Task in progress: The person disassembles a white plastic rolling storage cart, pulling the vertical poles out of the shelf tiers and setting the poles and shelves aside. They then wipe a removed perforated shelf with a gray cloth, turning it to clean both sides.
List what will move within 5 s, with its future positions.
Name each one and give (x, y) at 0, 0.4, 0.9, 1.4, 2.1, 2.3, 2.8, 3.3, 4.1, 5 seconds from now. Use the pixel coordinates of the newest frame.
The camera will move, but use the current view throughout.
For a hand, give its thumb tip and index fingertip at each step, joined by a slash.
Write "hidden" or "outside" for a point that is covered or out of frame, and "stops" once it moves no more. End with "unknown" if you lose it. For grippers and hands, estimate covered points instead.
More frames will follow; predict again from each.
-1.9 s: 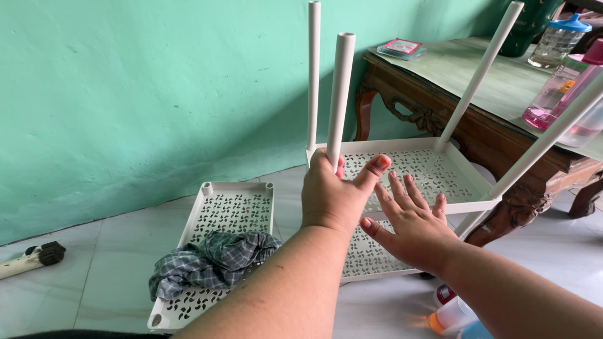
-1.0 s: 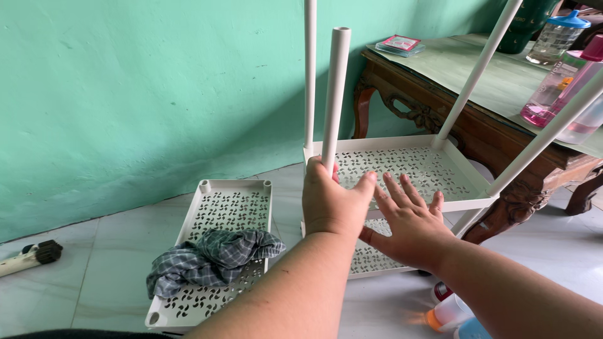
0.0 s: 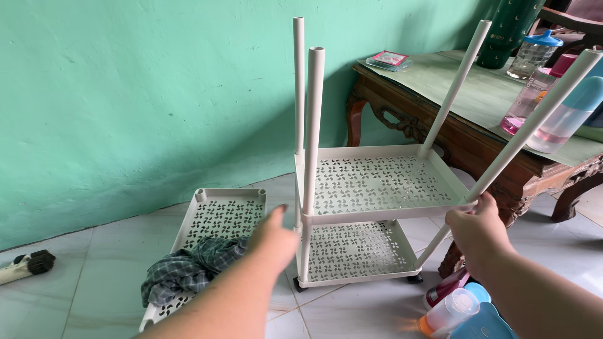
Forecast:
gray plaid cloth: (196, 266) (172, 264) hidden hidden hidden hidden hidden (341, 329) (325, 237) hidden
white perforated shelf tray: (215, 240) (215, 240) (215, 240) (215, 240) (215, 240) (215, 240) (215, 240) (215, 240) (221, 261) outside
left hand: (288, 238)/(283, 205) (228, 243)/(226, 236) (249, 126)/(269, 144) (362, 239)/(344, 168) (329, 88)/(315, 85) (267, 140)/(262, 141) (327, 170)/(338, 190) (268, 220)/(258, 230) (162, 304)/(151, 295) outside/(207, 32)
right hand: (453, 221)/(476, 202) (375, 266)/(370, 267) (317, 235)/(315, 219) (389, 155)/(361, 150) (337, 298)/(304, 263) (389, 258)/(351, 240) (370, 186)/(355, 170) (355, 215)/(342, 225) (384, 176)/(354, 182) outside

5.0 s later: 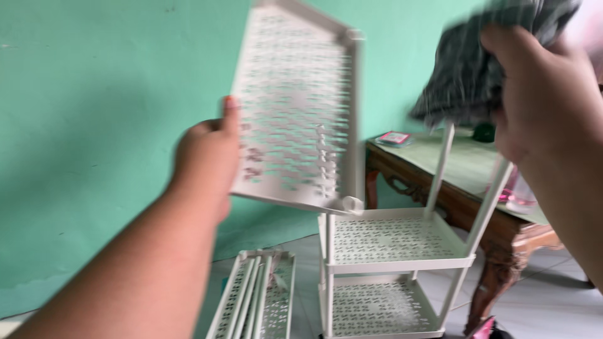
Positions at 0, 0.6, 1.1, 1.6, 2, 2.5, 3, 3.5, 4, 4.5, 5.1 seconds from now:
gray plaid cloth: (476, 64) (383, 178) (350, 202) (355, 191) (344, 204) (341, 196) (344, 190) (399, 139) (406, 144) (353, 192) (376, 248)
white perforated shelf tray: (298, 104) (420, 172) (353, 191) (340, 190) (346, 184) (344, 188) (329, 197) (342, 196) (336, 182) (332, 185) (334, 180)
left hand: (229, 103)/(245, 140) (347, 163)/(350, 191) (323, 202)/(326, 228) (321, 205)/(323, 227) (321, 198)/(322, 229) (323, 196)/(324, 222) (324, 195)/(327, 223) (336, 198)/(334, 226) (335, 193)/(338, 229) (328, 192)/(330, 227) (316, 184)/(325, 217)
right hand: (489, 35)/(495, 33) (401, 205)/(375, 159) (360, 226)/(345, 182) (362, 220)/(347, 182) (350, 235)/(335, 193) (359, 235)/(339, 202) (352, 239)/(332, 203) (402, 170)/(408, 134) (405, 171)/(412, 138) (380, 227)/(352, 192) (399, 262)/(369, 248)

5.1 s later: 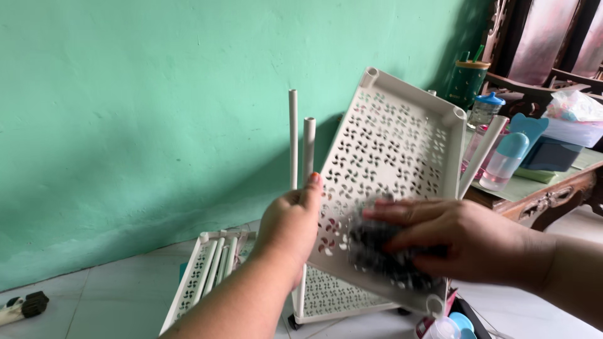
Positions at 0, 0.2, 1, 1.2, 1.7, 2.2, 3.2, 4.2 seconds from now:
gray plaid cloth: (384, 249) (356, 248) (440, 122) (357, 191) (356, 172) (379, 145) (445, 122) (464, 87)
white perforated shelf tray: (386, 184) (403, 182) (429, 215) (409, 206) (401, 178) (413, 178) (425, 183) (447, 187)
left hand: (319, 176)/(327, 212) (324, 170)/(334, 199) (352, 189)/(350, 217) (339, 185)/(340, 220) (333, 173)/(339, 207) (343, 171)/(347, 210) (351, 168)/(352, 210) (369, 175)/(371, 218)
right hand: (409, 264)/(377, 248) (375, 278)/(343, 255) (427, 153)/(423, 113) (374, 224)/(359, 172) (361, 214)/(348, 167) (380, 177)/(368, 136) (428, 143)/(440, 105) (450, 107)/(464, 58)

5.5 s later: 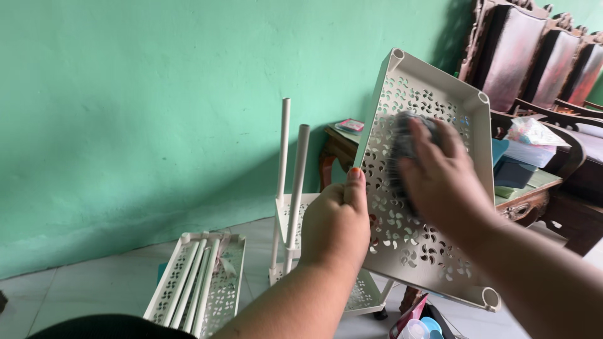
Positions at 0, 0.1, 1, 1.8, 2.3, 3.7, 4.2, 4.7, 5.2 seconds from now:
gray plaid cloth: (407, 155) (369, 174) (443, 126) (358, 194) (360, 234) (436, 106) (425, 164) (364, 169) (362, 177)
white perforated shelf tray: (426, 181) (421, 169) (431, 171) (408, 169) (404, 172) (445, 197) (418, 184) stops
left hand: (353, 169)/(356, 208) (345, 166)/(350, 202) (363, 162)/(364, 203) (339, 166)/(345, 200) (335, 163)/(343, 202) (370, 172)/(373, 206) (351, 171)/(354, 208) (343, 168)/(348, 204) (348, 168)/(353, 199)
right hand: (396, 163)/(400, 119) (364, 194)/(360, 151) (432, 144)/(453, 112) (361, 236)/(348, 181) (381, 250)/(352, 219) (435, 140)/(430, 112) (421, 191)/(433, 156) (376, 218)/(370, 177) (364, 235)/(362, 183)

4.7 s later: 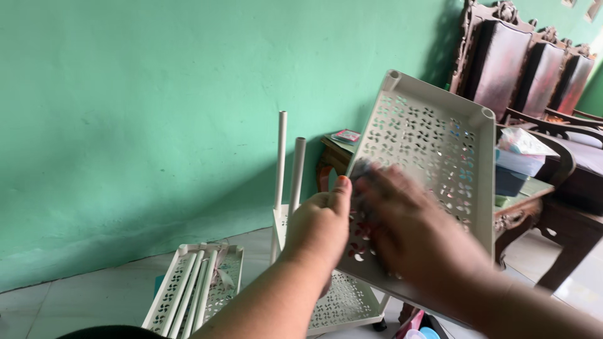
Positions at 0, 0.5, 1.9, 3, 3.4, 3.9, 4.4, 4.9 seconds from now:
gray plaid cloth: (364, 179) (362, 187) (399, 152) (409, 132) (458, 132) (442, 155) (387, 151) (377, 173)
white perforated shelf tray: (419, 193) (421, 194) (434, 205) (416, 185) (422, 192) (418, 192) (418, 194) (438, 186)
left hand: (343, 178)/(347, 213) (348, 177)/(352, 208) (354, 177)/(359, 213) (346, 167)/(347, 206) (355, 173)/(355, 213) (346, 174)/(349, 215) (341, 176)/(346, 212) (342, 169)/(360, 200)
right hand: (376, 228)/(369, 186) (364, 245)/(362, 192) (400, 202)/(390, 152) (400, 176)/(402, 133) (438, 143)/(447, 117) (433, 158)/(442, 137) (395, 178)/(391, 153) (371, 167)/(387, 122)

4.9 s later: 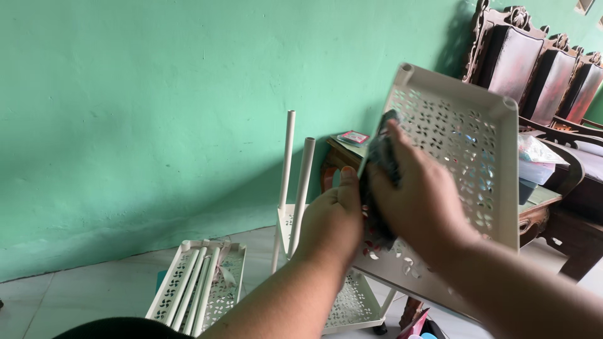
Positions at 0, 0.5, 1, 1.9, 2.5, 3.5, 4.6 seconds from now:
gray plaid cloth: (381, 174) (357, 206) (377, 174) (428, 137) (403, 131) (461, 130) (433, 153)
white perforated shelf tray: (441, 188) (412, 187) (424, 194) (446, 202) (429, 194) (438, 206) (412, 235)
left hand: (346, 170)/(363, 201) (326, 166)/(343, 202) (349, 164)/(359, 215) (374, 182)/(373, 221) (356, 178)/(356, 222) (364, 183)/(367, 224) (351, 169)/(354, 173)
right hand: (375, 168)/(391, 125) (366, 240)/(357, 189) (378, 222)/(374, 176) (423, 147)/(435, 112) (397, 168)/(396, 138) (435, 134)/(442, 109) (414, 170)/(416, 143)

